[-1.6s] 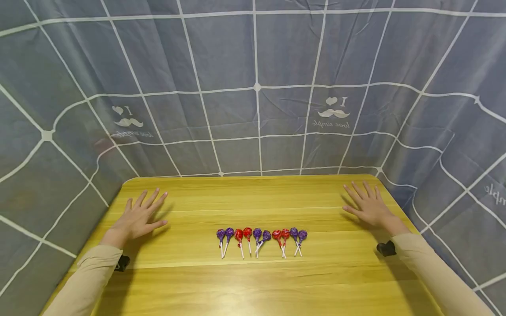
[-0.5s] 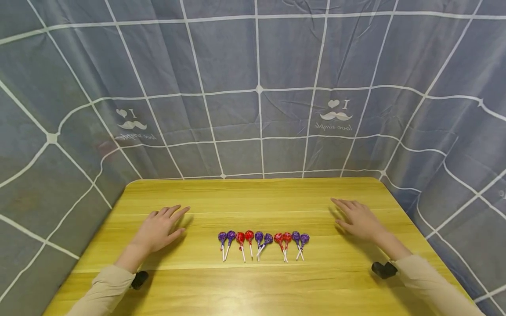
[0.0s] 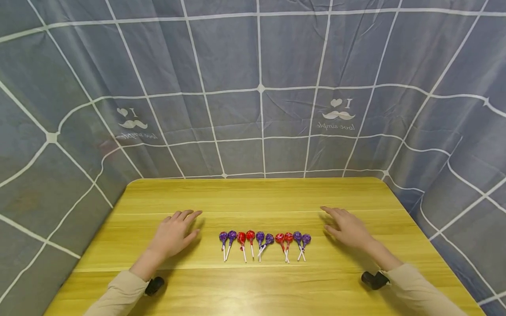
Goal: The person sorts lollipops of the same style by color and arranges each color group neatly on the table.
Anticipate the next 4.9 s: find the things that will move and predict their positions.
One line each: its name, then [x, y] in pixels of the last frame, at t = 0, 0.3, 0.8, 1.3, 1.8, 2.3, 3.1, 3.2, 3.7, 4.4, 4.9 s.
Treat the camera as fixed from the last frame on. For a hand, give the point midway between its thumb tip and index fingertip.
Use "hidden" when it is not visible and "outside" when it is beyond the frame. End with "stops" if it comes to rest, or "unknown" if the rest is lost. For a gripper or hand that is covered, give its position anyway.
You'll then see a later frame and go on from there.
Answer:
purple lollipop: [223, 240] [223, 240] [223, 240] [224, 239] [225, 239] [224, 239] [223, 239] [223, 239] [220, 242] [211, 236] [199, 216]
purple lollipop: [306, 241] [306, 241] [306, 241] [305, 241] [306, 240] [306, 241] [307, 241] [307, 241] [308, 241] [310, 229] [302, 216]
left hand: [197, 222] [208, 224] [219, 231] [223, 237] [224, 237] [223, 237] [223, 237] [222, 238] [218, 241] [210, 234] [198, 212]
right hand: [321, 218] [311, 221] [304, 229] [301, 238] [301, 240] [302, 239] [303, 238] [302, 238] [304, 238] [307, 226] [298, 213]

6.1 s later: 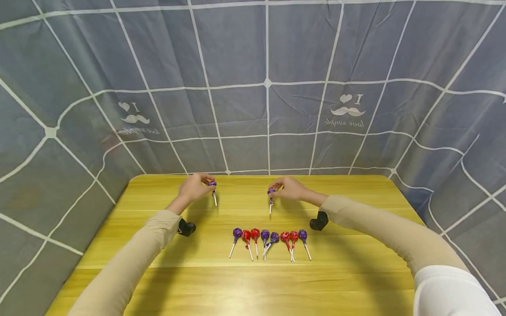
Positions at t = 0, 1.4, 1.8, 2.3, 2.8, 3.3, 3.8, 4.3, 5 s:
purple lollipop: [213, 187] [233, 176] [239, 178] [242, 179] stops
purple lollipop: [271, 194] [250, 175] [248, 178] [247, 179] stops
left hand: [213, 183] [230, 173] [235, 174] [239, 177] [239, 179] [239, 178] [238, 179] [236, 178] [234, 180]
right hand: [267, 193] [247, 172] [244, 176] [244, 178] [245, 179] [245, 180] [246, 180] [247, 180] [260, 179]

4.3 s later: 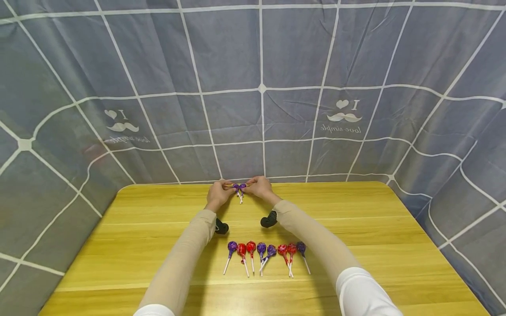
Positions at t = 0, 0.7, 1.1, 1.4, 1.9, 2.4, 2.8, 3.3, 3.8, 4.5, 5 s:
left hand: [231, 186] [228, 189] [224, 196] [218, 203] [220, 218] [232, 232] [237, 242] [241, 248] stops
right hand: [242, 187] [256, 186] [268, 190] [281, 193] [290, 205] [288, 226] [291, 241] [291, 247] [287, 251] stops

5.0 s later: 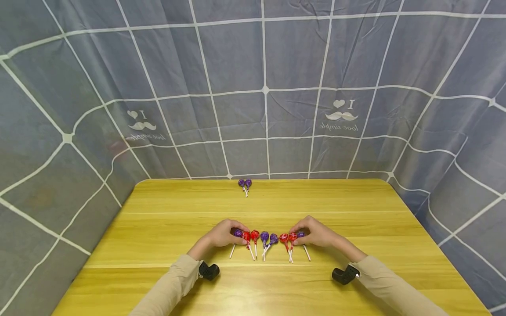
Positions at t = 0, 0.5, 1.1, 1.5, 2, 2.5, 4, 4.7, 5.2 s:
red lollipop: [247, 239] [247, 238] [247, 238] [246, 235] [245, 229] [241, 223] [235, 196] [241, 200] [242, 200]
red lollipop: [293, 240] [292, 240] [293, 239] [294, 237] [293, 228] [281, 222] [253, 198] stops
left hand: [246, 238] [246, 239] [246, 239] [245, 236] [243, 229] [239, 222] [232, 192] [238, 196] [239, 197]
right hand: [288, 240] [288, 241] [290, 240] [291, 236] [291, 227] [279, 219] [251, 196] [248, 196] [247, 197]

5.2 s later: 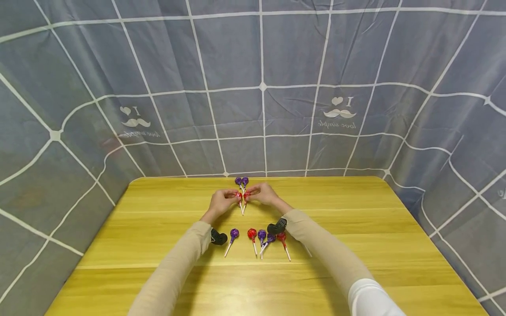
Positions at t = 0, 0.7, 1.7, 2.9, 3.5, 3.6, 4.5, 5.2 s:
left hand: [236, 196] [236, 197] [236, 199] [230, 204] [229, 223] [230, 225] [235, 231] [235, 235]
right hand: [244, 196] [243, 197] [243, 198] [268, 201] [287, 215] [288, 217] [297, 234] [295, 236]

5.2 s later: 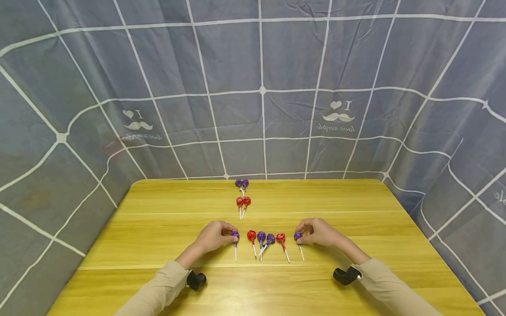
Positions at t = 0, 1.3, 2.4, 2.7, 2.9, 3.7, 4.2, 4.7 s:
purple lollipop: [236, 239] [236, 238] [221, 225] [214, 215] [218, 201] [244, 185] [250, 181] [254, 181]
purple lollipop: [298, 239] [297, 239] [302, 224] [298, 211] [291, 203] [270, 183] [268, 181] [264, 179]
left hand: [235, 236] [236, 237] [220, 221] [214, 213] [216, 199] [241, 182] [247, 178] [252, 177]
right hand: [294, 238] [293, 239] [298, 223] [295, 210] [287, 201] [266, 181] [264, 178] [261, 176]

